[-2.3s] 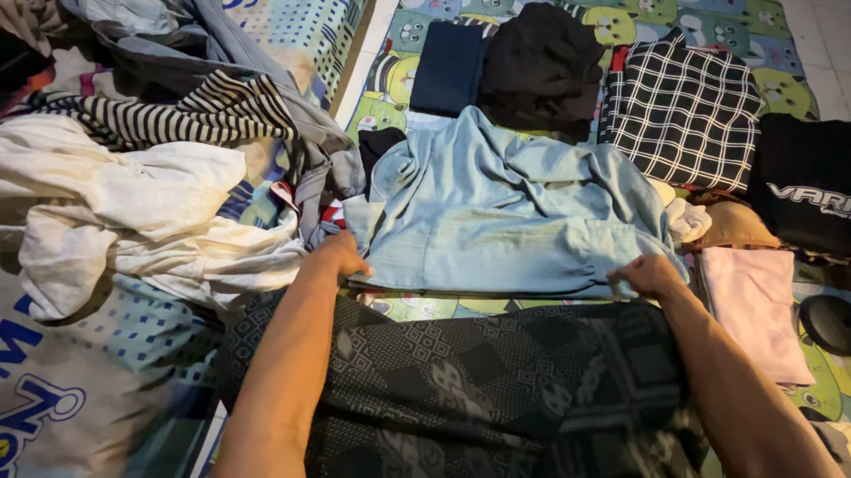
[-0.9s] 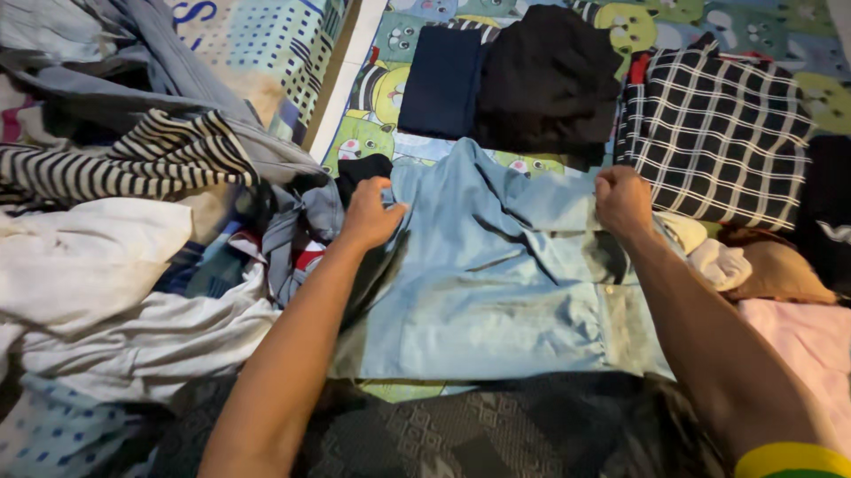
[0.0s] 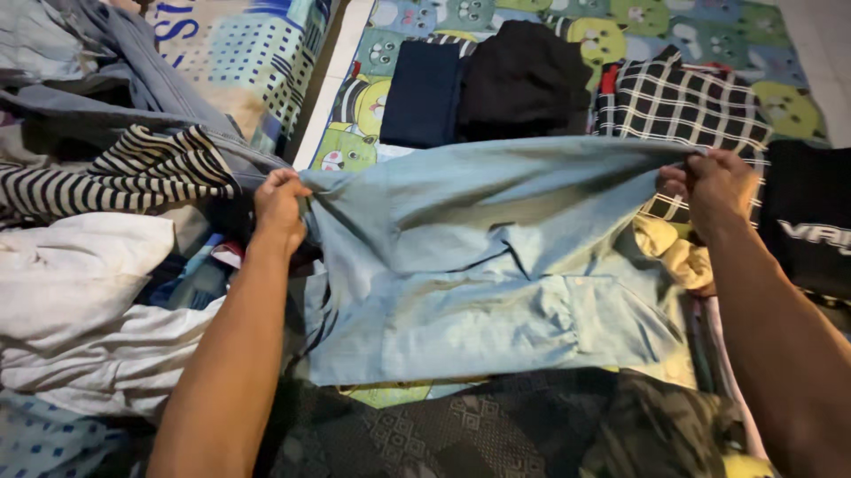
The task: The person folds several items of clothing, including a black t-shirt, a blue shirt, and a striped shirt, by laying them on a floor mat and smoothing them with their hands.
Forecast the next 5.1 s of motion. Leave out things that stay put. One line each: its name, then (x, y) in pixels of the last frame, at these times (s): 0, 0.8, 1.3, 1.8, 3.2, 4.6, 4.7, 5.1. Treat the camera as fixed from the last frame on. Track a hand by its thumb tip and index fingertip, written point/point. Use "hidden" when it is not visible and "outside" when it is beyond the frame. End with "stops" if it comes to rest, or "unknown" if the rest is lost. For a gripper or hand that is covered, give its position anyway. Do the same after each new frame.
light blue button shirt: (492, 259) (473, 291) (485, 287) (491, 283) (485, 289) (439, 280) (441, 281) (463, 295)
left hand: (304, 187)/(297, 176) (324, 239)/(318, 247) (307, 225)/(308, 221) (318, 214)/(314, 216) (334, 272)/(320, 278) (355, 298)/(340, 271) (357, 287)/(343, 261) (393, 243)/(398, 235)
right hand: (697, 159)/(704, 152) (613, 263)/(626, 267) (664, 223)/(654, 216) (675, 203)/(684, 216) (647, 293)/(650, 294) (478, 135)/(460, 130) (478, 150)/(449, 144) (466, 191)/(443, 176)

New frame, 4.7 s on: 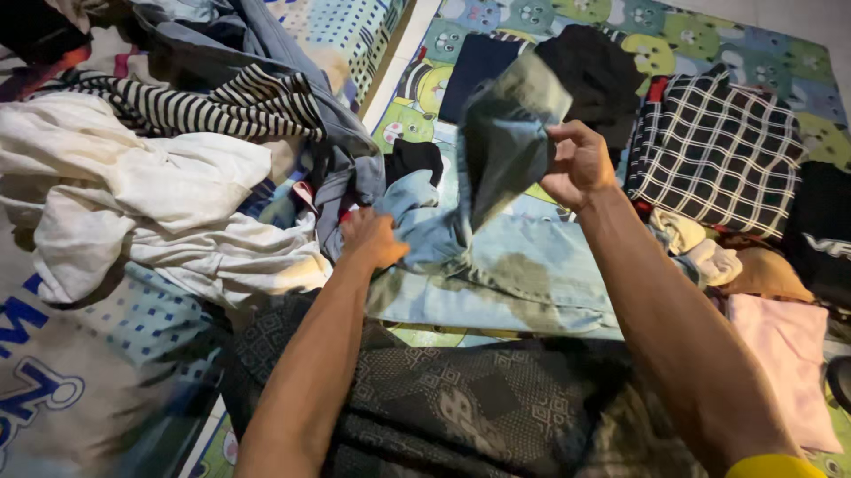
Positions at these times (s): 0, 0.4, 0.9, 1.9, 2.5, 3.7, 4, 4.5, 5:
light blue button shirt: (492, 250) (515, 262) (522, 274) (527, 255) (518, 274) (510, 270) (514, 268) (513, 276) (520, 279)
left hand: (404, 248)/(394, 223) (458, 204)/(460, 199) (483, 182)/(469, 172) (394, 241)/(384, 223) (407, 219)/(414, 200) (396, 211)/(375, 185) (407, 211)/(401, 180) (449, 264)/(436, 223) (443, 270)/(426, 233)
right hand: (555, 126)/(528, 118) (536, 164)/(515, 148) (517, 132)/(512, 145) (686, 196)/(665, 181) (654, 268)/(665, 264) (585, 263)/(611, 234) (602, 247)/(615, 231) (631, 256)/(647, 255) (618, 279)/(679, 297)

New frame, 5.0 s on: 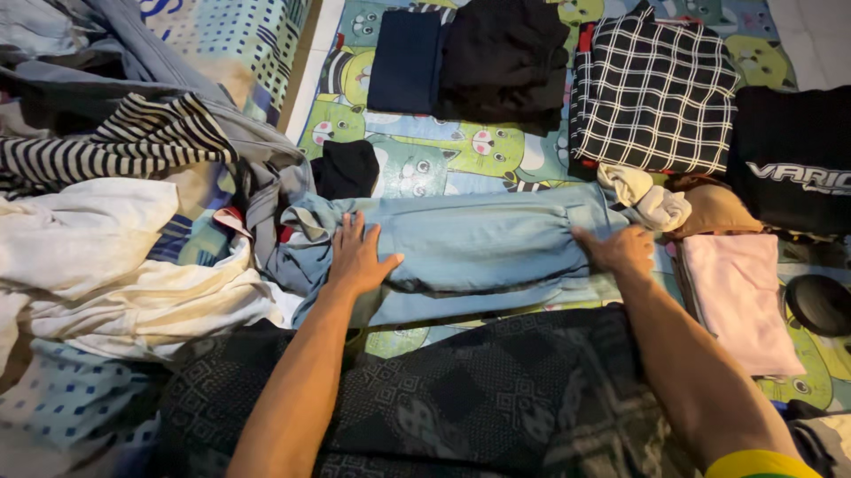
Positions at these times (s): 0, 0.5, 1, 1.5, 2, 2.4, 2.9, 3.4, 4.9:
light blue button shirt: (479, 252) (463, 248) (502, 245) (450, 244) (439, 242) stops
left hand: (400, 259)/(376, 226) (382, 240)/(368, 221) (354, 214)/(352, 217) (366, 210)/(390, 224) (397, 240)/(398, 236) (366, 217)/(350, 190) (391, 213)/(379, 218) (408, 194)/(402, 161) (425, 218)/(413, 212)
right hand: (573, 233)/(635, 238) (567, 226)/(587, 228) (642, 197)/(657, 190) (472, 198)/(490, 156) (465, 231)/(478, 202) (467, 250)/(483, 208) (475, 225)/(493, 193) stops

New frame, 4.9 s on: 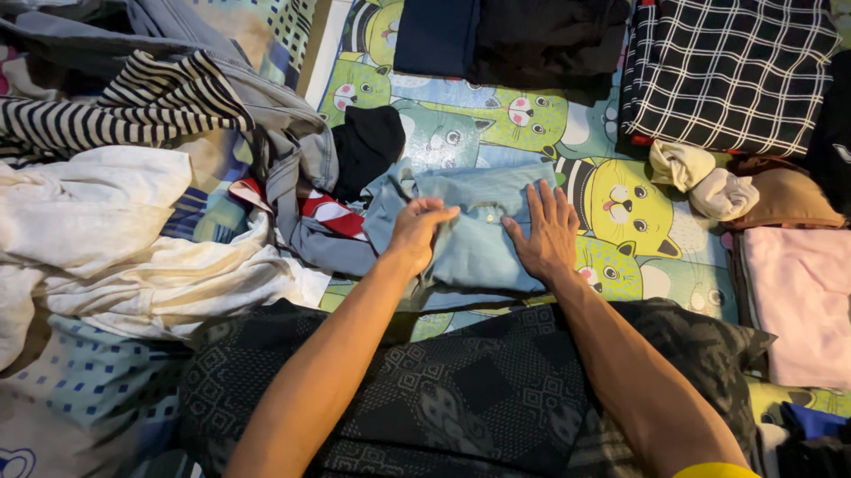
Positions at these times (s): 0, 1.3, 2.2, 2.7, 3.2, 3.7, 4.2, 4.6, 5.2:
light blue button shirt: (472, 232) (472, 235) (478, 236) (476, 237) (480, 235) (465, 232) (485, 199) (561, 183) (744, 125)
left hand: (453, 211)/(439, 204) (448, 224)/(442, 199) (377, 169)/(376, 170) (370, 173)/(348, 156) (468, 266)/(446, 217) (474, 215)/(519, 222) (466, 191)/(503, 180) (522, 170)/(568, 155) (698, 40)/(732, 44)
right hand: (506, 222)/(532, 187) (520, 205)/(537, 181) (539, 168)/(548, 172) (539, 167)/(554, 161) (548, 224)/(573, 208) (529, 248)/(520, 220) (523, 377)/(504, 379) (692, 248)/(646, 213) outside

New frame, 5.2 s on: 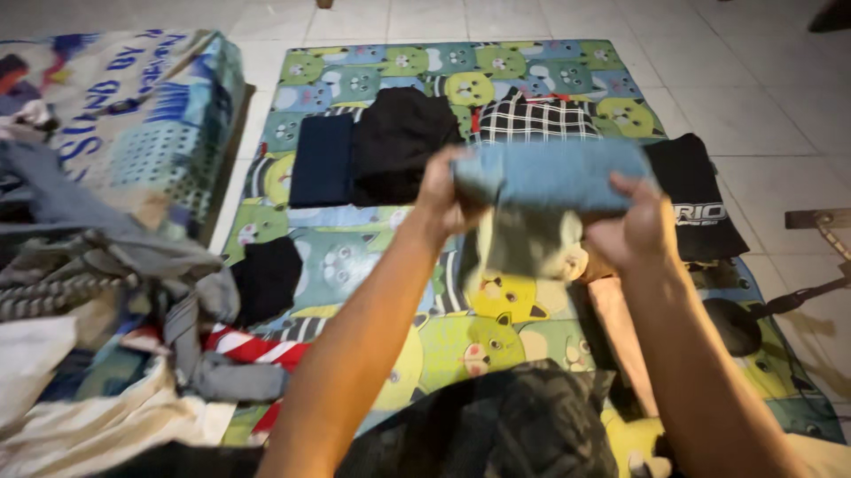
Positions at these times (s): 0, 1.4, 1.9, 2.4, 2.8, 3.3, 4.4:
light blue button shirt: (545, 193) (538, 147) (538, 146) (544, 149) stops
black and white striped shirt: (60, 292) (60, 292) (60, 292) (60, 292) (60, 292) (60, 292) (50, 277)
white garment: (80, 398) (80, 398) (80, 398) (80, 398) (80, 398) outside outside
left hand: (470, 147)/(496, 146) (514, 204)/(487, 170) (487, 209)/(481, 184) (387, 261)/(380, 246) (254, 314)/(240, 297) (104, 305)/(73, 290) (78, 322)/(18, 322)
right hand: (617, 174)/(600, 148) (524, 173)/(547, 139) (515, 165)/(535, 137) (484, 208)/(512, 190) (355, 245)/(364, 244) (177, 299)/(185, 281) (203, 221)/(232, 248)

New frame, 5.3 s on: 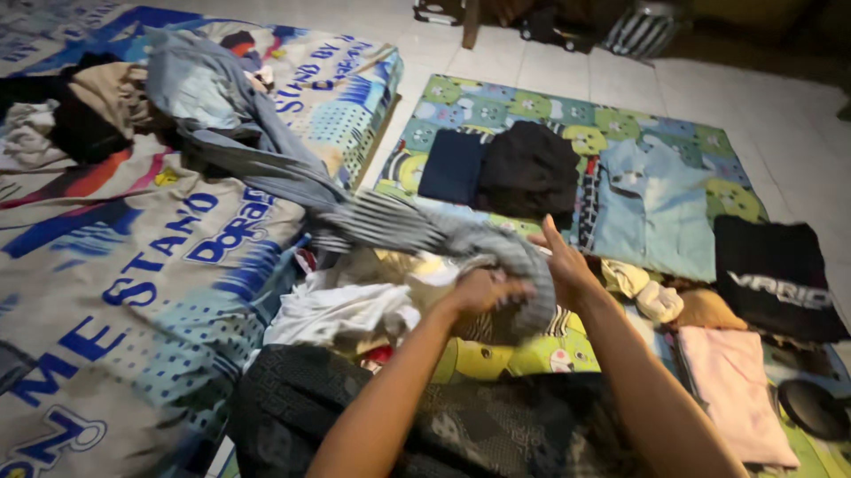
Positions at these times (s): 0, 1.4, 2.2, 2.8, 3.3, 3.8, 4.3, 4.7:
black and white striped shirt: (459, 252) (470, 296) (464, 245) (479, 259) (485, 274) (486, 273) (493, 289) (498, 294)
left hand: (523, 293)/(508, 300) (402, 216)/(399, 208) (468, 319)/(458, 283) (425, 258)/(429, 272) (451, 282)/(457, 295) (459, 286)/(464, 305) (473, 334)/(460, 305) (426, 263)/(427, 258)
right hand: (547, 228)/(524, 243) (605, 267)/(600, 272) (485, 292)/(480, 281) (615, 278)/(618, 277) (561, 277)/(564, 275) (510, 287)/(504, 297) (563, 292)/(548, 292) (623, 301)/(614, 299)

